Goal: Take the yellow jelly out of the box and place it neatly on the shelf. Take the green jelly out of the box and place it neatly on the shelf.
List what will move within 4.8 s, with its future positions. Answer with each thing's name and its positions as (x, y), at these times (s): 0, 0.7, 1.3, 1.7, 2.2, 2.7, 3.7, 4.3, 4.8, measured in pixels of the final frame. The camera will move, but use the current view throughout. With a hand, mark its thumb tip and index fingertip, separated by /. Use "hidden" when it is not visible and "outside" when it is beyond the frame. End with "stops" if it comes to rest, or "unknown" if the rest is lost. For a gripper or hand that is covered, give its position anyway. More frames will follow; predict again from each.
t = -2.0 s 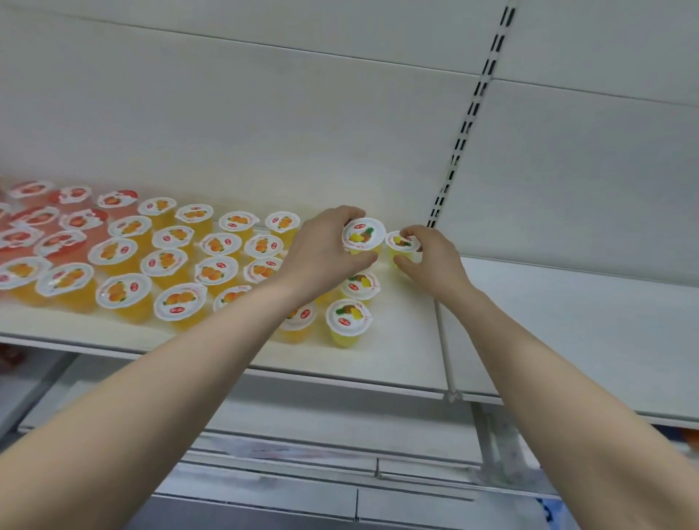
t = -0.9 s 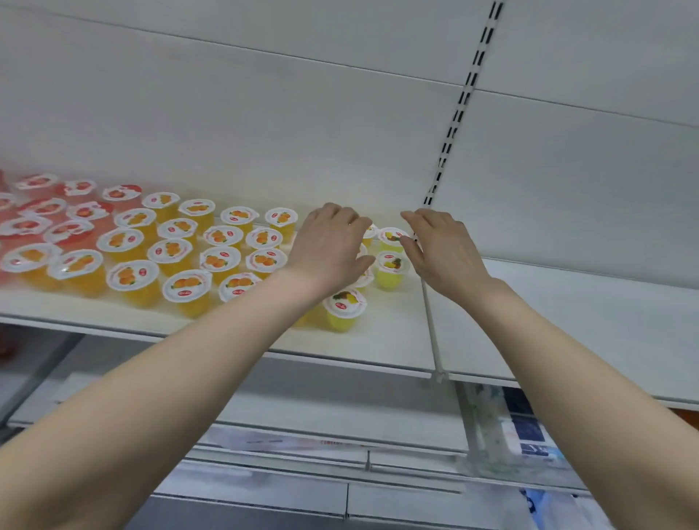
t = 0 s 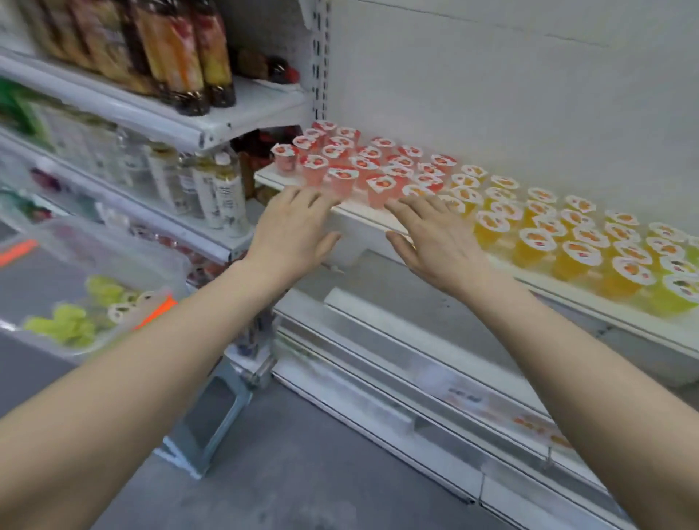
green jelly cup: hidden hidden (107, 307) (105, 310) (115, 287) (112, 281) (221, 241) (470, 257) outside
green jelly cup: hidden hidden (33, 293) (33, 293) (50, 289) (64, 285) (136, 259) (382, 250) (632, 248)
left hand: (334, 236)/(331, 200) (90, 332)/(76, 315) (46, 299)/(42, 295) (50, 308)/(42, 299) (64, 305)/(55, 301) (65, 284)/(47, 276) (156, 270)/(127, 257) (387, 273)/(388, 237) (651, 269)/(640, 229)
right hand: (393, 234)/(394, 208) (137, 293)/(138, 278) (105, 306)/(102, 297) (107, 310)/(107, 301) (123, 290)/(111, 282) (115, 286)/(105, 273) (217, 254)/(221, 228) (456, 264)/(474, 237) outside

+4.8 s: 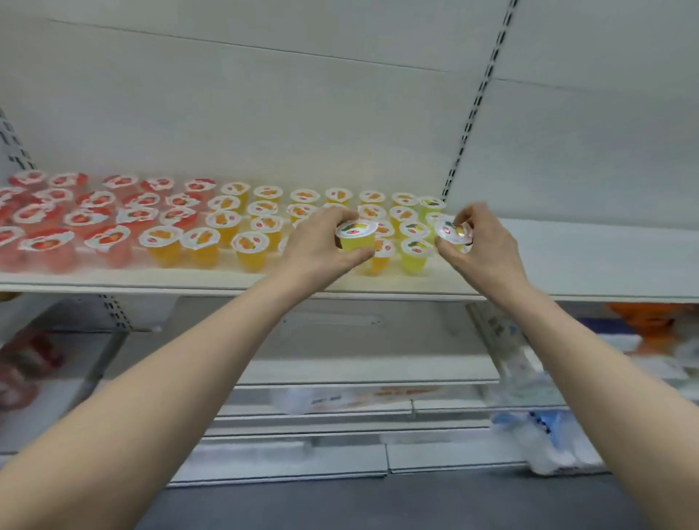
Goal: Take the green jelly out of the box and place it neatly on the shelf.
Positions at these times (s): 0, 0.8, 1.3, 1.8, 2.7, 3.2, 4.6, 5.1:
green jelly cup: (356, 235) (428, 238) (452, 262) stops
left hand: (373, 249)/(358, 214) (446, 252)/(428, 221) (467, 274)/(447, 244) (460, 274)/(442, 238) (102, 349)/(89, 309) outside outside outside
right hand: (439, 241)/(458, 225) (446, 247)/(454, 235) (471, 245)/(460, 226) (477, 230)/(470, 217) (180, 324)/(189, 293) outside outside outside

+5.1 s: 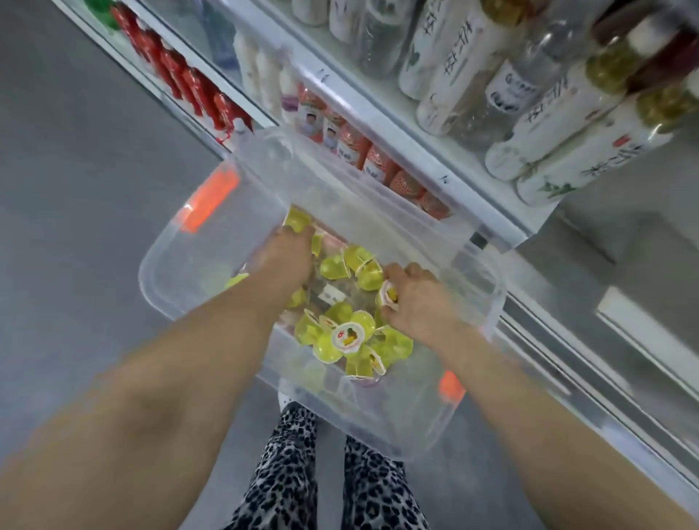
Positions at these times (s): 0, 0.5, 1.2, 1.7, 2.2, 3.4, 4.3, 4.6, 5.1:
green jelly cup: (389, 295) (388, 291) (497, 350) outside outside outside outside outside outside
green jelly cup: (313, 244) (322, 261) (416, 291) outside outside outside outside outside outside
left hand: (308, 258)/(308, 233) (318, 271)/(317, 235) (411, 317)/(422, 257) outside outside outside outside outside outside
right hand: (384, 306)/(386, 274) (382, 302)/(389, 267) (468, 354)/(501, 326) outside outside outside outside outside outside

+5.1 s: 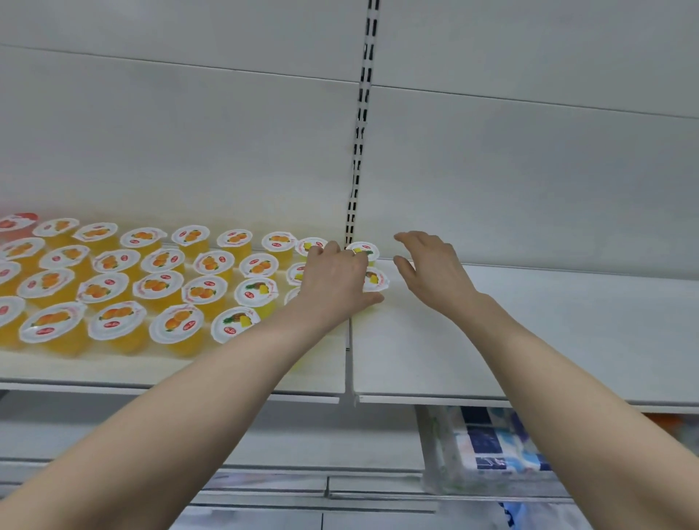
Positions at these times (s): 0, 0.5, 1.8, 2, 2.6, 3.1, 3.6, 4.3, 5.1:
left hand: (383, 294)/(358, 267) (339, 273)/(327, 235) unknown
right hand: (401, 259)/(400, 238) (381, 252)/(380, 230) outside outside outside outside outside outside outside

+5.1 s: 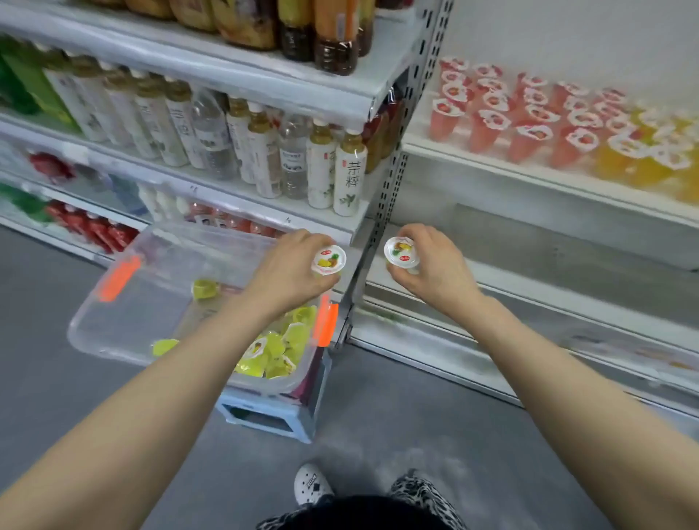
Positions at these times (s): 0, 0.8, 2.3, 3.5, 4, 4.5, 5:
green jelly cup: (401, 252) outside outside outside outside outside hidden
green jelly cup: (329, 260) outside outside outside outside outside hidden
left hand: (337, 277)/(331, 246) outside outside outside outside outside (560, 300)/(520, 278)
right hand: (391, 266)/(401, 240) outside outside outside outside outside (611, 282)/(583, 246)

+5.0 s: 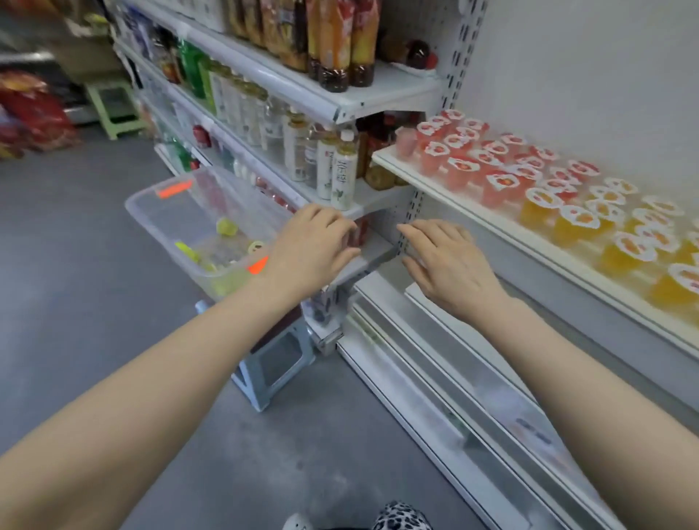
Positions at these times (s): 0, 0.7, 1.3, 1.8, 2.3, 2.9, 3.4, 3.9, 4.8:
green jelly cup: hidden (212, 243) (220, 272) (238, 231) (248, 248) (245, 229) (257, 196) (370, 240) outside
green jelly cup: (227, 227) (227, 227) (227, 227) (227, 227) (225, 231) (223, 235) (235, 207) (336, 237) outside
left hand: (356, 250)/(343, 231) (197, 236)/(187, 235) (174, 231)/(171, 233) (203, 215)/(203, 203) (212, 235)/(225, 230) (215, 236)/(221, 223) (228, 212)/(235, 195) (326, 248)/(340, 222) outside
right hand: (407, 257)/(407, 229) (246, 225)/(243, 216) (220, 275)/(218, 267) (235, 236)/(241, 227) (247, 259)/(249, 246) (245, 237)/(249, 224) (255, 212)/(268, 198) (367, 254)/(389, 242) outside

